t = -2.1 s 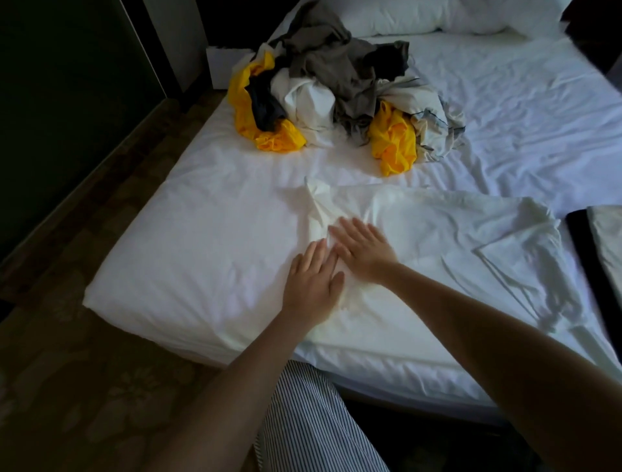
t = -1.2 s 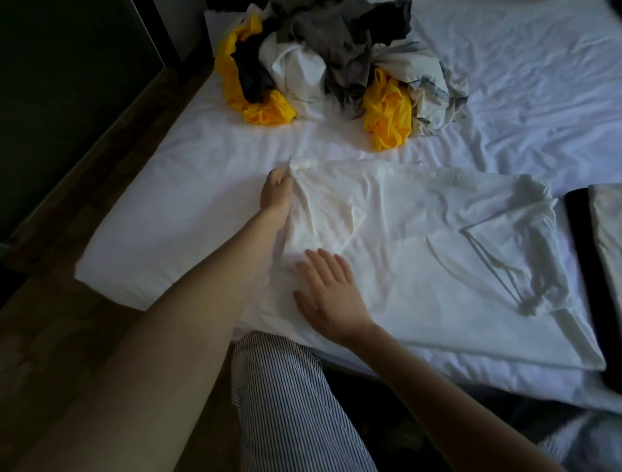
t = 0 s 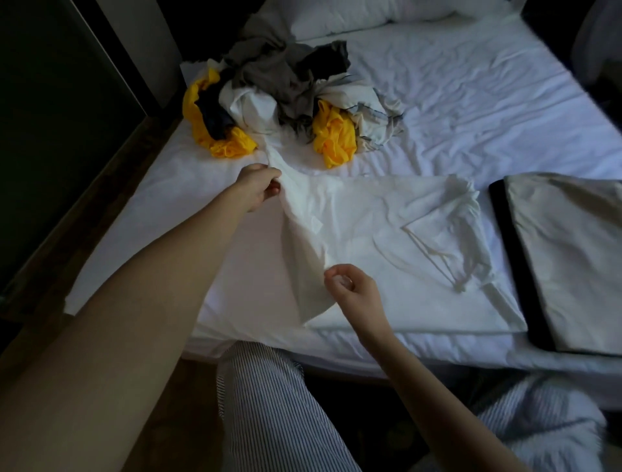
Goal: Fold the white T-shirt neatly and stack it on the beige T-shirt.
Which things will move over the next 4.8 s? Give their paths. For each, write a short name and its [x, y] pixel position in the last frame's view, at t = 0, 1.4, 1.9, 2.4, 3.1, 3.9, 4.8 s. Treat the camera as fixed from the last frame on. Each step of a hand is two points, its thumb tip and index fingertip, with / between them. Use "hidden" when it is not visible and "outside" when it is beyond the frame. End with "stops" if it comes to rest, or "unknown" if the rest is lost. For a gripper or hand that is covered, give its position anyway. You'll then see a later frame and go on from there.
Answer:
white T-shirt: [394, 248] [436, 262] [418, 255] [428, 257] [431, 249] stops
left hand: [278, 174]/[281, 173] [459, 178]/[462, 184] [403, 217]/[397, 196] [373, 200]/[370, 198] [398, 249]/[400, 234] [402, 315]/[399, 285] [354, 240]/[353, 251]
right hand: [330, 279]/[323, 278] [528, 304]/[524, 290] [454, 286]/[463, 271] [432, 185]/[429, 174] [420, 229]/[416, 216] [451, 328]/[450, 278] [427, 342]/[409, 300]

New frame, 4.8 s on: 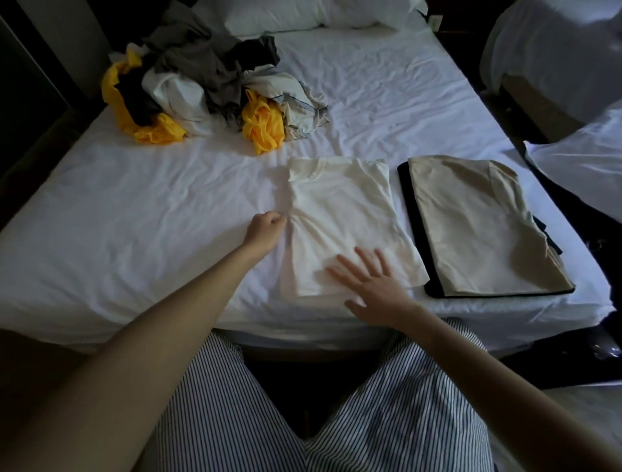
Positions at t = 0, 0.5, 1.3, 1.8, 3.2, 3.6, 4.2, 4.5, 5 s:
white T-shirt: [348, 224] [349, 224] [346, 224] [346, 224] [341, 237] [345, 231] [391, 205] [443, 214] [467, 243]
left hand: [281, 217]/[281, 228] [296, 201]/[295, 212] [332, 220]/[328, 199] [315, 206]/[311, 189] [357, 203]/[341, 160] [352, 183]/[340, 174] [390, 139]/[385, 134] [448, 140]/[435, 140] [477, 179]/[460, 172]
right hand: [345, 302]/[330, 267] [302, 290]/[289, 284] [330, 225]/[329, 212] [391, 221]/[404, 209] unknown

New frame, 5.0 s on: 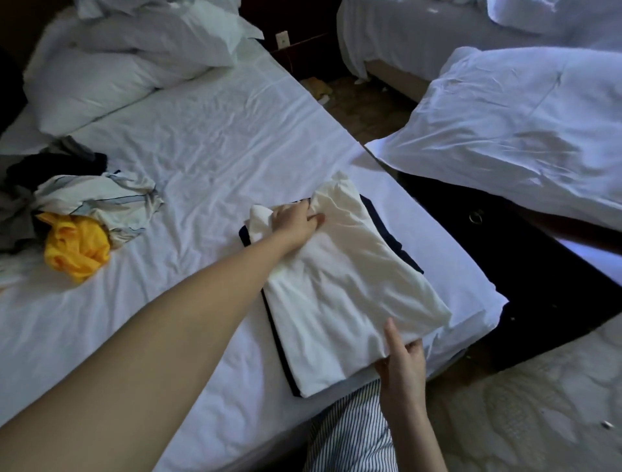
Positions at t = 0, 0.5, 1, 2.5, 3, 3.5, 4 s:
white T-shirt: [340, 287] [338, 283] [342, 276] [343, 258] [337, 259] stops
left hand: [323, 213]/[309, 208] [320, 209]/[308, 197] [318, 207]/[313, 166] [312, 341]/[283, 300] [309, 307]/[296, 276] [324, 288]/[320, 257] [308, 235]/[306, 211]
right hand: [386, 318]/[393, 310] [435, 295]/[406, 290] [421, 294]/[434, 289] [421, 276]/[423, 276] [348, 277]/[351, 242] [349, 254]/[347, 230] [321, 224]/[323, 200]

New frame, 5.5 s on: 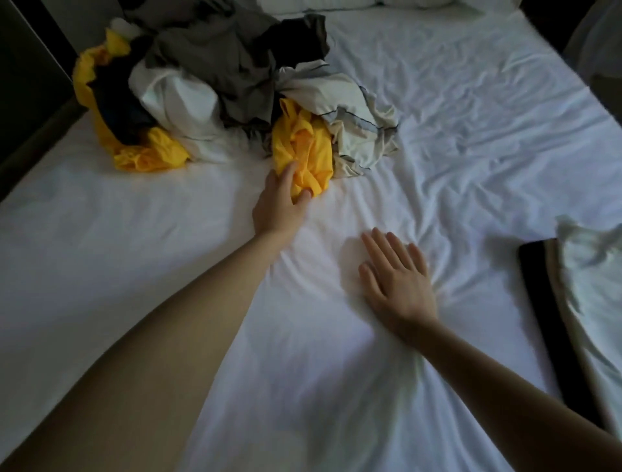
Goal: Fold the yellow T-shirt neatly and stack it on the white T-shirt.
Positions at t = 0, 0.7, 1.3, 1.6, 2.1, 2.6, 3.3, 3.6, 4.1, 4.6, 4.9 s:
yellow printed T-shirt: [302, 149] [301, 210] [292, 322] [297, 324] hidden hidden [411, 386] [574, 5] hidden [366, 338] [362, 341]
left hand: [306, 189]/[293, 158] [302, 302]/[304, 288] outside [230, 358]/[235, 356] unknown
right hand: [364, 264]/[363, 230] [352, 280]/[353, 260] [338, 337]/[325, 325] [464, 316]/[447, 341] unknown

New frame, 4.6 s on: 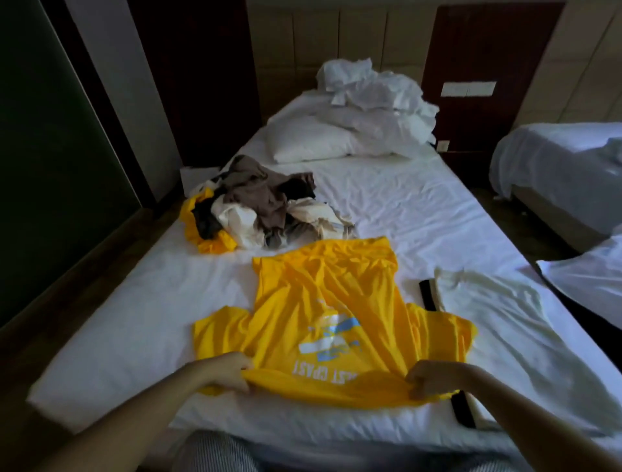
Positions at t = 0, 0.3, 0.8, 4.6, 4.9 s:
yellow printed T-shirt: [332, 321] [331, 325] [331, 325] [325, 243] [337, 249]
left hand: [247, 391]/[243, 387] [267, 328]/[267, 331] [272, 314]/[255, 299] unknown
right hand: [411, 391]/[419, 396] [384, 328]/[394, 331] [388, 313]/[396, 296] [465, 183]/[457, 180] [453, 184]/[457, 185]

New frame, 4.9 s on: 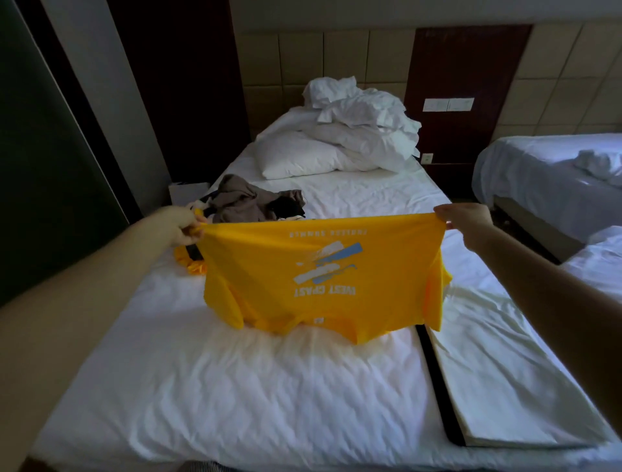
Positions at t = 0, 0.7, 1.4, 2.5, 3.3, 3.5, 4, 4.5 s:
yellow printed T-shirt: [326, 272] [325, 193] [305, 353] [308, 364] [303, 349] [307, 355] [317, 355] [310, 339]
right hand: [433, 209]/[437, 209] [457, 145]/[458, 136] [404, 380]/[412, 388] [414, 402]/[424, 385] [395, 397]/[395, 378] [419, 379]/[425, 355] [434, 365]/[433, 355] [438, 371]/[435, 355]

